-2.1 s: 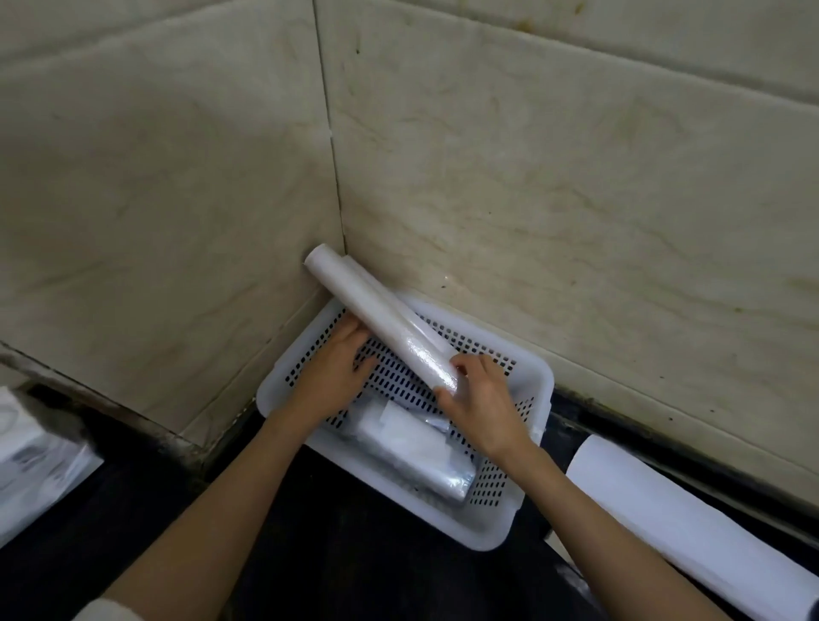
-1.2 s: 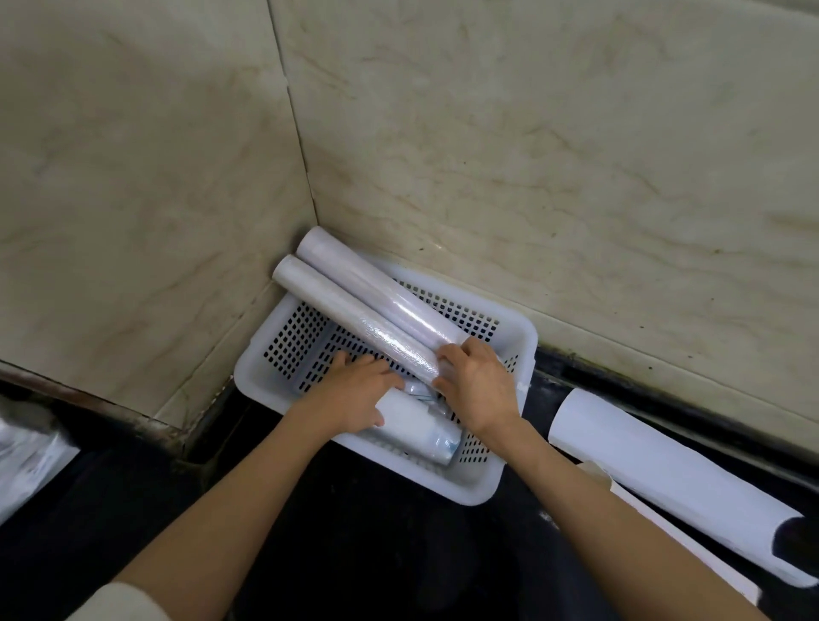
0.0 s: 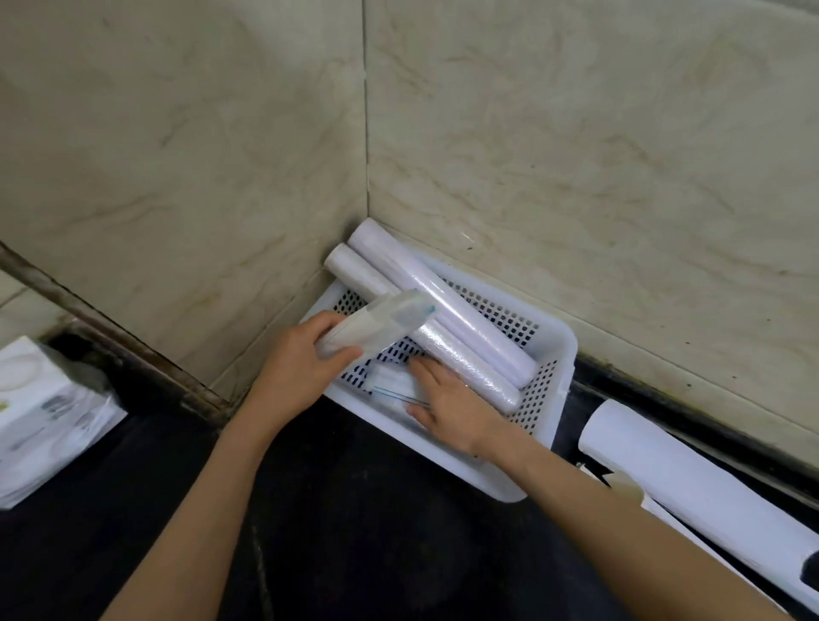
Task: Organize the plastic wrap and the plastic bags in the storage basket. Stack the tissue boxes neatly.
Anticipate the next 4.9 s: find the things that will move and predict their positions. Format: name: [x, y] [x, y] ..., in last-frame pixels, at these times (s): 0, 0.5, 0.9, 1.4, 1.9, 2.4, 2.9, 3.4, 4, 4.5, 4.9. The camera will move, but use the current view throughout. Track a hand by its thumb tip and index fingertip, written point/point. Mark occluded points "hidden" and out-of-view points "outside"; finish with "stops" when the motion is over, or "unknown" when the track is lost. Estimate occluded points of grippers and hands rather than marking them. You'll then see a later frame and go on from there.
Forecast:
white folded plastic bag bundle: [376, 325] [371, 326] [378, 325] [429, 371] [431, 414] hidden hidden hidden hidden hidden hidden
clear zip bag bundle: [399, 389] [406, 401] [414, 407] [533, 359] [489, 378] [422, 407] [430, 410] [442, 411] stops
white tissue box: [32, 391] [32, 391] [32, 391] [32, 391] [32, 391] [32, 391] [32, 391] [32, 391] [63, 390] [24, 393] [75, 456]
soft white tissue pack: [61, 448] [61, 448] [61, 448] [61, 448] [61, 448] [61, 448] [61, 448] [61, 448] [61, 448] [83, 434] [141, 465]
left hand: [360, 346]/[361, 327] [358, 347]/[356, 326] [364, 346]/[363, 325] [414, 375]/[424, 362] [402, 398]/[420, 388] [374, 365]/[392, 349] [408, 386]/[409, 360] [186, 512]/[189, 440] [22, 444]/outside outside [41, 502]/outside
right hand: [405, 401]/[408, 354] [417, 410]/[415, 390] [422, 413]/[417, 409] [533, 345]/[544, 317] [486, 364]/[485, 347] [436, 406]/[437, 392] [449, 409]/[446, 371] [278, 509]/[278, 434] [106, 425]/[137, 413] [91, 431]/[99, 431] [178, 470]/[173, 475]

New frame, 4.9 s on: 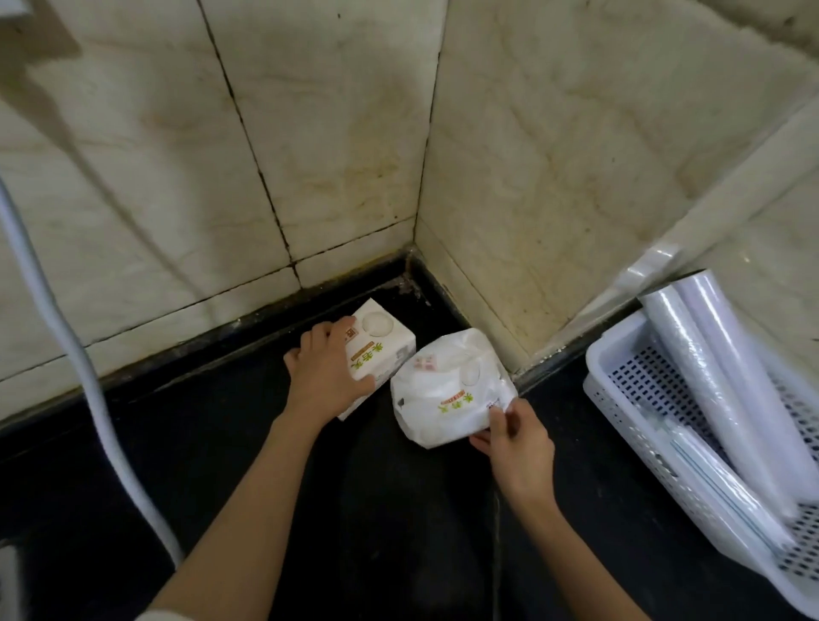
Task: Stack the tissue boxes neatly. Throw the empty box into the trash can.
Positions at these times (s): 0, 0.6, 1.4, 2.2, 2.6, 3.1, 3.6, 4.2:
white tissue box: [365, 351] [391, 365] [421, 376] [421, 376] [421, 376] hidden hidden hidden
soft white tissue pack: [452, 388] [480, 380] [433, 341] [433, 341] hidden hidden hidden hidden
left hand: [374, 377]/[349, 314] [387, 371]/[379, 325] [383, 374]/[354, 342] outside outside outside unknown
right hand: [492, 409]/[486, 410] [535, 406]/[520, 411] [511, 423]/[503, 419] outside outside outside unknown

